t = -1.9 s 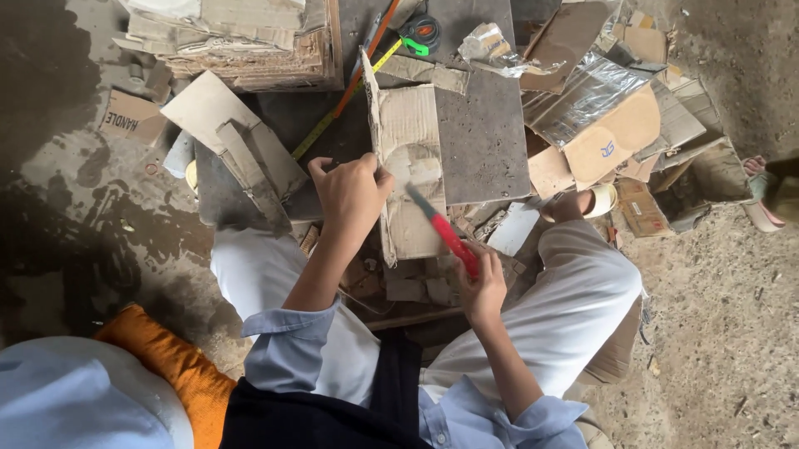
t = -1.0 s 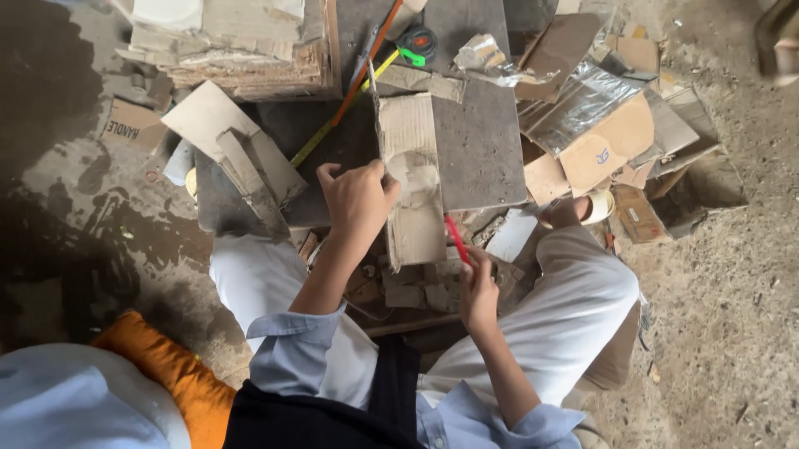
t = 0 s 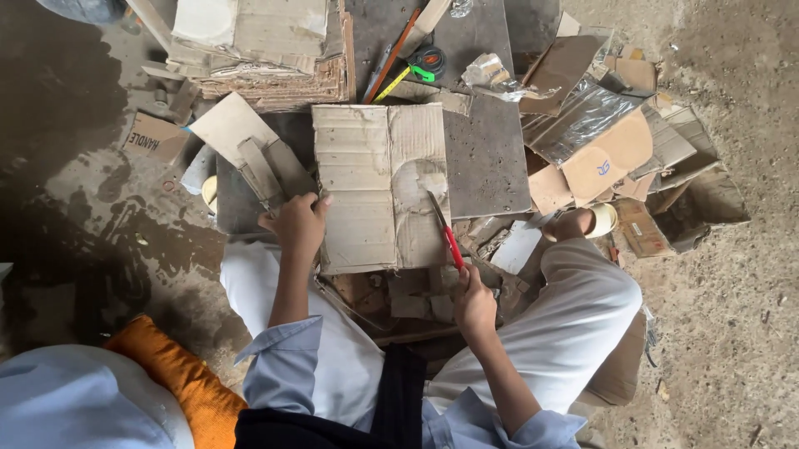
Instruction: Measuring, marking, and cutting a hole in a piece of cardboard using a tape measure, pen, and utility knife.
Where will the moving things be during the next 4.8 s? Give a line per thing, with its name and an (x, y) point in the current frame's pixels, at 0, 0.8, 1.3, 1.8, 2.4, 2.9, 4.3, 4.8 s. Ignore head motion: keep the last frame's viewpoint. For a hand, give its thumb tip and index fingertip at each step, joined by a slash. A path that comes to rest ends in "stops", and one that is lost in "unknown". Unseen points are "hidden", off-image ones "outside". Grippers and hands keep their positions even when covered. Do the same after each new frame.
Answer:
creased cardboard piece with circular stain: (381, 187) (419, 184) (410, 181) (411, 180) (420, 190) (433, 187) (459, 183) (458, 184)
red utility knife: (451, 239) (510, 179) hidden hidden (476, 243) stops
green and black tape measure: (427, 62) (427, 62) (427, 62) (428, 65) (519, 12) (515, 177) (463, 314) (458, 314)
left hand: (326, 199)/(316, 201) (406, 174)/(390, 140) (338, 217)/(329, 198) (341, 237)/(333, 203) (347, 244)/(343, 246) (435, 274)/(414, 263) (370, 188)/(368, 154) (371, 185)/(373, 160)
right hand: (465, 271)/(460, 270) (518, 205)/(528, 195) (451, 90)/(434, 57) (439, 87)/(424, 52) (527, 39)/outside (531, 181)/(538, 169) (454, 324)/(470, 303) (449, 324)/(465, 307)

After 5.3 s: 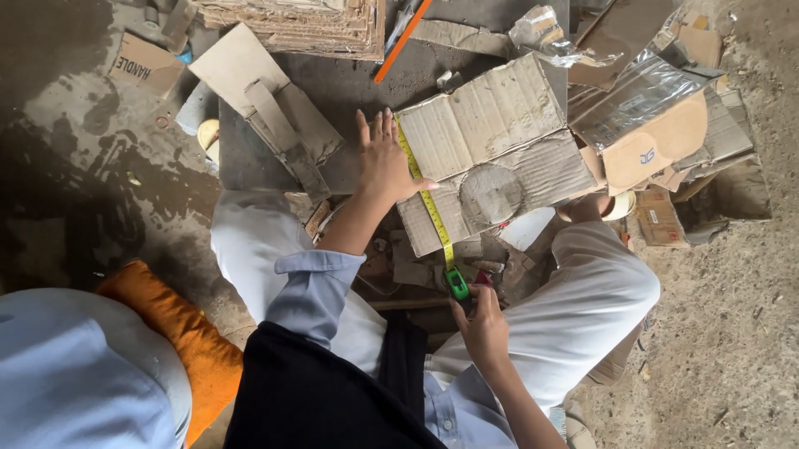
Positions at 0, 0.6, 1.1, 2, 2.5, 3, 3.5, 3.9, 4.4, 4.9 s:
green and black tape measure: (458, 286) (439, 260) (444, 269) (444, 268) (444, 268) (443, 268) (439, 261) (436, 256) (440, 261) (514, 279)
silver pen: (401, 25) (401, 25) (401, 25) (509, 166) (484, 254) (476, 253) (479, 253) (482, 267) (514, 262) (548, 256)
left hand: (440, 186)/(392, 134) (429, 198)/(396, 132) (426, 201)/(396, 129) (433, 208)/(396, 127) (430, 203)/(395, 139) (431, 202)/(396, 134) (431, 204)/(396, 131) (432, 204)/(393, 144) (431, 201)/(395, 126) (465, 162)/(446, 117)
right hand: (453, 303)/(471, 294) (438, 298)/(459, 286) (479, 91)/(482, 81) (492, 165)/(491, 164) (452, 240)/(461, 239) (449, 236)/(456, 235) (452, 236)/(460, 234) (473, 271)/(466, 264) (424, 259)/(447, 252) (490, 288)/(516, 284)

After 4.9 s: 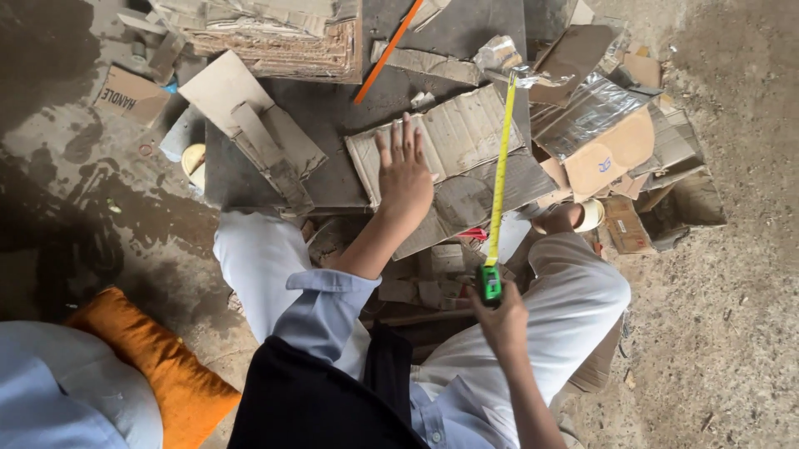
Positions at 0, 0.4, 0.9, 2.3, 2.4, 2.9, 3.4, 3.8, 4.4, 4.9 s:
green and black tape measure: (491, 283) (535, 265) (538, 265) (497, 243) (493, 235) (498, 243) (491, 239) (496, 238) (503, 261) (526, 280)
silver pen: (519, 257) (545, 250) (545, 244) (554, 218) (551, 217) (541, 215) (518, 252) (506, 253) (528, 275) (552, 296)
left hand: (437, 172)/(418, 132) (456, 150)/(439, 119) (490, 146)/(473, 111) (493, 173)/(462, 120) (492, 174)/(463, 120) (491, 175)/(464, 121) (490, 174)/(462, 122) (489, 163)/(470, 111) (373, 212)/(375, 236) (408, 235)/(416, 249)
right hand: (468, 293)/(493, 288) (515, 278)/(549, 274) (519, 274)/(547, 278) (534, 203)/(523, 217) (531, 204)/(521, 218) (523, 203)/(520, 203) (495, 246)/(515, 235) (486, 242)/(504, 237) (503, 265)/(521, 255) (532, 284)/(545, 269)

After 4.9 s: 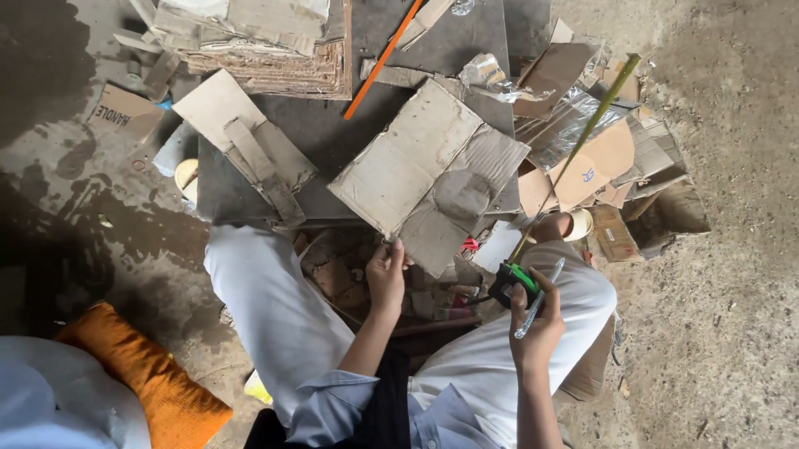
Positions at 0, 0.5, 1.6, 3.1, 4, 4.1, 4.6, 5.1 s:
creased cardboard piece with circular stain: (431, 175) (416, 160) (410, 169) (415, 172) (416, 172) (415, 173) stops
green and black tape measure: (514, 284) (571, 273) (477, 232) (465, 246) (474, 247) (478, 248) (470, 251) (499, 258)
silver pen: (539, 299) (597, 289) (491, 238) (472, 212) (500, 220) (515, 227) (512, 257) (528, 281)
left hand: (398, 242)/(406, 256) (337, 171)/(337, 185) (367, 125)/(367, 94) (429, 168)/(387, 120) (430, 169)/(386, 127) (429, 171)/(386, 123) (420, 125)/(393, 86) (347, 178)/(350, 175)
right hand: (520, 288)/(532, 274) (571, 280)/(590, 265) (471, 234)/(478, 220) (462, 202)/(466, 207) (486, 197)/(484, 196) (500, 214)/(497, 205) (478, 249)/(499, 235) (512, 261)/(527, 245)

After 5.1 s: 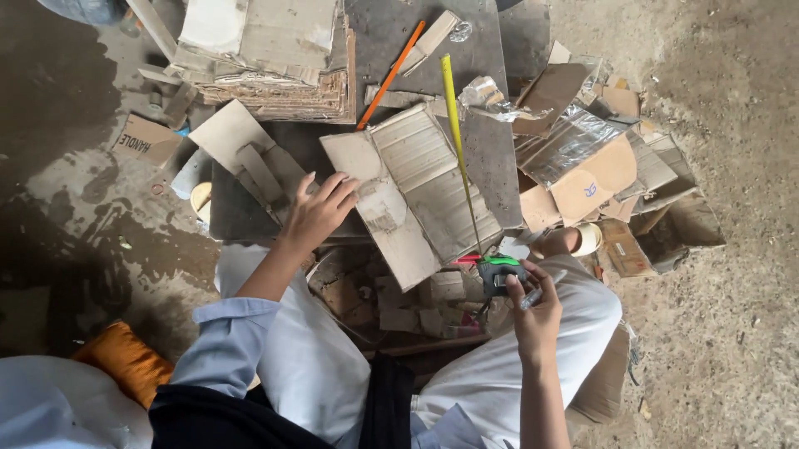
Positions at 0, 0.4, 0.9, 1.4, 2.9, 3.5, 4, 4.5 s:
creased cardboard piece with circular stain: (409, 195) (422, 180) (395, 179) (394, 176) stops
green and black tape measure: (501, 274) (510, 291) (477, 288) (455, 271) (444, 273) (425, 244) (420, 251) (413, 254)
silver pen: (531, 297) (535, 316) (525, 298) (506, 262) (494, 274) (443, 246) (444, 234) (495, 172)
left hand: (349, 199)/(352, 196) (415, 239)/(424, 240) (382, 201)/(375, 202) (339, 180)/(345, 148) (360, 172)/(354, 150) (393, 190)/(357, 156) stops
right hand: (513, 276)/(528, 260) (511, 296)/(536, 281) (470, 299)/(493, 278) (448, 278)/(463, 257) (442, 289)/(465, 271) (433, 229)/(426, 231) (443, 225)/(436, 224) (486, 216)/(486, 184)

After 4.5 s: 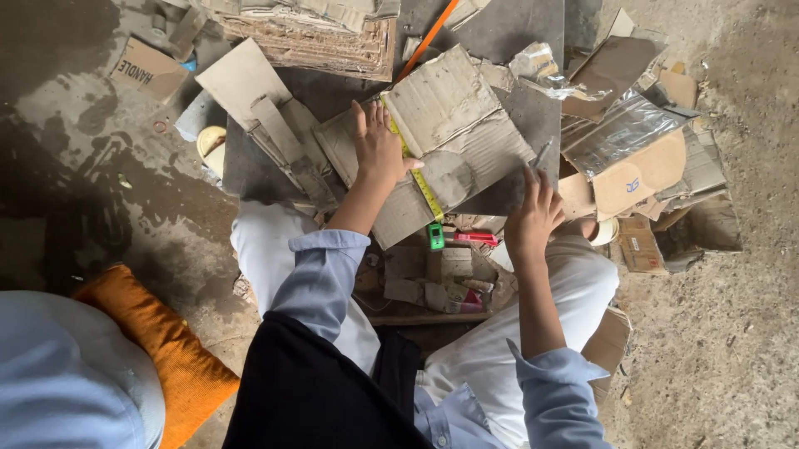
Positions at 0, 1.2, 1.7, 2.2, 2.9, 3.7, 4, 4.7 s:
green and black tape measure: (436, 236) (552, 164) (531, 163) stops
silver pen: (538, 158) hidden (553, 205) (553, 205) (553, 205) (553, 205) (553, 205) hidden
left hand: (422, 163)/(389, 118) (432, 256)/(429, 211) (514, 251)/(511, 232) (549, 263)/(555, 228) (559, 255)/(580, 229) (547, 241)/(570, 222) (500, 279)/(581, 231) (473, 123)/(471, 115)
right hand: (520, 205)/(527, 171) (548, 166)/(570, 150) (679, 350)/(676, 253) (562, 290)/(596, 267) (479, 391)/(483, 321) (463, 390)/(453, 330) (442, 355)/(445, 306) (523, 122)/(532, 103)

